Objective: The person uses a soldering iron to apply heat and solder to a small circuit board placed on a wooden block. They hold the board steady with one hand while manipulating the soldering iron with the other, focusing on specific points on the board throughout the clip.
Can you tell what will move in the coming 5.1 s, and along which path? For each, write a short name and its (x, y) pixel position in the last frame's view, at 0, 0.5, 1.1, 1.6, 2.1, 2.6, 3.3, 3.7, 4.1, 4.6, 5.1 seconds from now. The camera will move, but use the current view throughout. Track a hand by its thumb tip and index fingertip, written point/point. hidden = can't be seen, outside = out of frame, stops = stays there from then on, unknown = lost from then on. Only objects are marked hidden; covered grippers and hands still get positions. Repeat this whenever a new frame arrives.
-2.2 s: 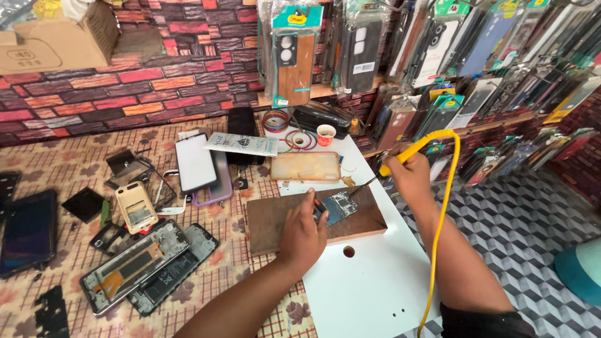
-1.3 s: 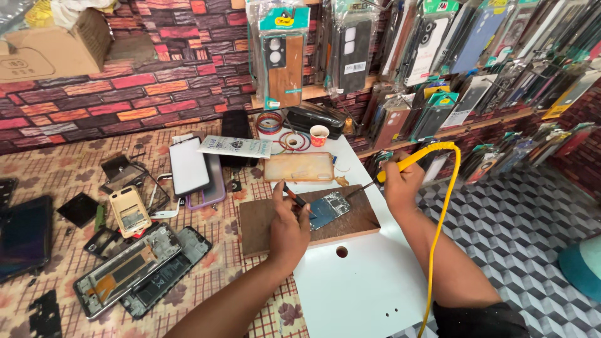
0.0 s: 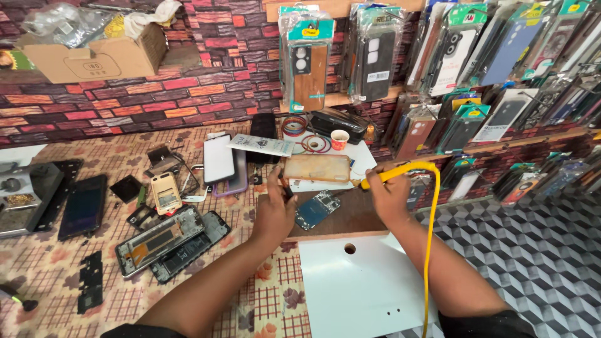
yellow soldering iron: (377, 179) (369, 188) (354, 193) (356, 195) (355, 198) (354, 206) (366, 186) (349, 180) (354, 174) (356, 180) (352, 183)
small blue circuit board: (316, 209) (316, 209) (301, 199) (302, 205) (302, 205) (302, 205) (310, 206) stops
small black and orange hand tool: (285, 187) (282, 187) (290, 198) (279, 164) (284, 173) (283, 175) (276, 192) (280, 197) stops
left hand: (294, 199)/(276, 168) (291, 198)/(276, 171) (298, 211)/(284, 181) (285, 177)/(270, 150) (291, 184)/(275, 157) (290, 185)/(276, 159) (283, 203)/(270, 177) (288, 207)/(277, 186) (288, 208)/(273, 188) stops
right hand: (369, 171)/(370, 177) (362, 181)/(364, 187) (343, 186)/(348, 192) (350, 186)/(354, 192) (349, 191)/(354, 196) (346, 203)/(350, 207) (360, 178)/(363, 183) (345, 174)/(343, 171) (364, 163)/(351, 169) (354, 175)/(353, 176) (352, 179)/(350, 179)

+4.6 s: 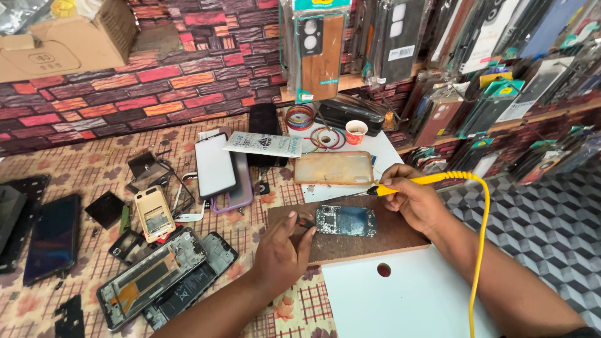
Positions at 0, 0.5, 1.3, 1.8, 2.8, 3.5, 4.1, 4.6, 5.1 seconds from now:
yellow soldering iron: (392, 188) (392, 194) (379, 220) (378, 217) (385, 206) (412, 222) (391, 217) stops
small blue circuit board: (346, 221) (346, 221) (346, 221) (346, 221) (348, 231) (347, 232) (343, 229) (334, 214) (336, 218)
right hand: (389, 181)/(388, 182) (393, 190)/(388, 189) (376, 220)/(373, 209) (376, 217)/(373, 207) (383, 202)/(377, 202) (411, 207)/(409, 214) (390, 207)/(391, 211) (381, 210)/(380, 212) (386, 208)/(386, 209)

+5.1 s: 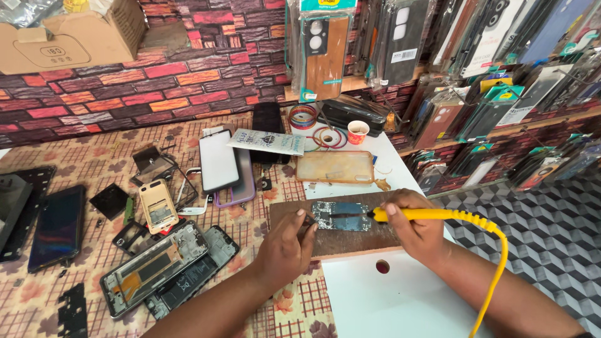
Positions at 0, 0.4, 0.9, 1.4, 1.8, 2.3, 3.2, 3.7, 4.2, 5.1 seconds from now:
yellow soldering iron: (391, 215) (388, 217) (380, 217) (376, 218) (376, 214) (382, 192) (385, 192) (384, 201) (385, 193) (382, 202)
left hand: (314, 230)/(302, 213) (313, 231)/(301, 213) (314, 229)/(301, 213) (313, 228)/(299, 212) (311, 227)/(295, 209) (308, 225)/(288, 201) (309, 224)/(301, 214) (309, 223)/(298, 210) (310, 223)/(298, 211) (309, 224)/(294, 207)
right hand: (389, 207)/(389, 209) (386, 209)/(386, 211) (378, 214)/(376, 208) (374, 219)/(372, 210) (374, 212)/(371, 207) (383, 182)/(374, 191) (385, 182)/(376, 191) (385, 195)/(377, 197) (386, 185)/(377, 191) (383, 196)/(379, 198)

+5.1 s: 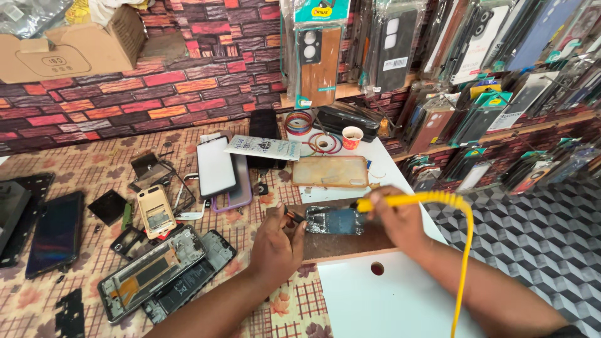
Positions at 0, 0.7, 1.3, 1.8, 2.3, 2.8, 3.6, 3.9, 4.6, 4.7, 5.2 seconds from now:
yellow soldering iron: (374, 204) (377, 191) (374, 198) (383, 190) (381, 192) (372, 217) (379, 193) stops
right hand: (374, 198)/(371, 200) (379, 180)/(370, 189) (375, 190)/(369, 194) (386, 179)/(377, 186) (382, 180)/(374, 188) (370, 216)/(368, 211) (383, 182)/(372, 190) (381, 183)/(371, 190) (384, 185)/(378, 192) (386, 181)/(378, 189) (381, 182)/(372, 189)

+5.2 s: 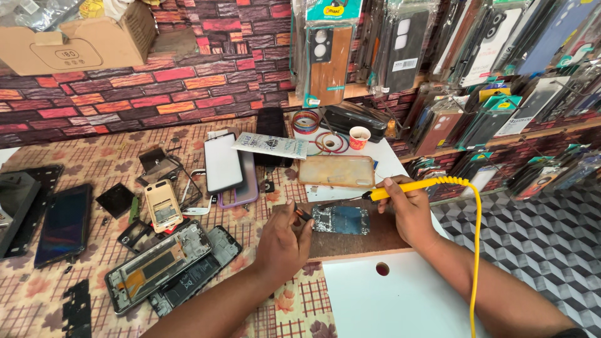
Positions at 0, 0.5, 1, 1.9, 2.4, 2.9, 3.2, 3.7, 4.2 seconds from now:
yellow soldering iron: (386, 192) (385, 195) (379, 220) (388, 189) (385, 201) (385, 200) (390, 190) (390, 190) (383, 216)
right hand: (388, 182)/(378, 189) (388, 183)/(379, 191) (379, 216)/(378, 213) (390, 177)/(383, 186) (386, 193)/(380, 197) (386, 191)/(380, 198) (393, 178)/(386, 186) (394, 178)/(387, 186) (383, 211)/(380, 211)

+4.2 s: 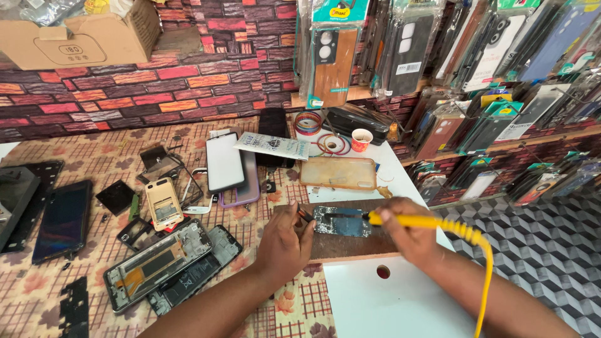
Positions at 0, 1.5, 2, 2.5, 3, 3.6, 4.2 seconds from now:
yellow soldering iron: (386, 219) (395, 190) (391, 208) (393, 198) (399, 194) (389, 223) (392, 196)
right hand: (386, 213)/(383, 214) (398, 178)/(392, 186) (390, 201)/(387, 207) (396, 188)/(390, 194) (404, 183)/(397, 189) (392, 216)/(392, 219) (397, 186)/(388, 192)

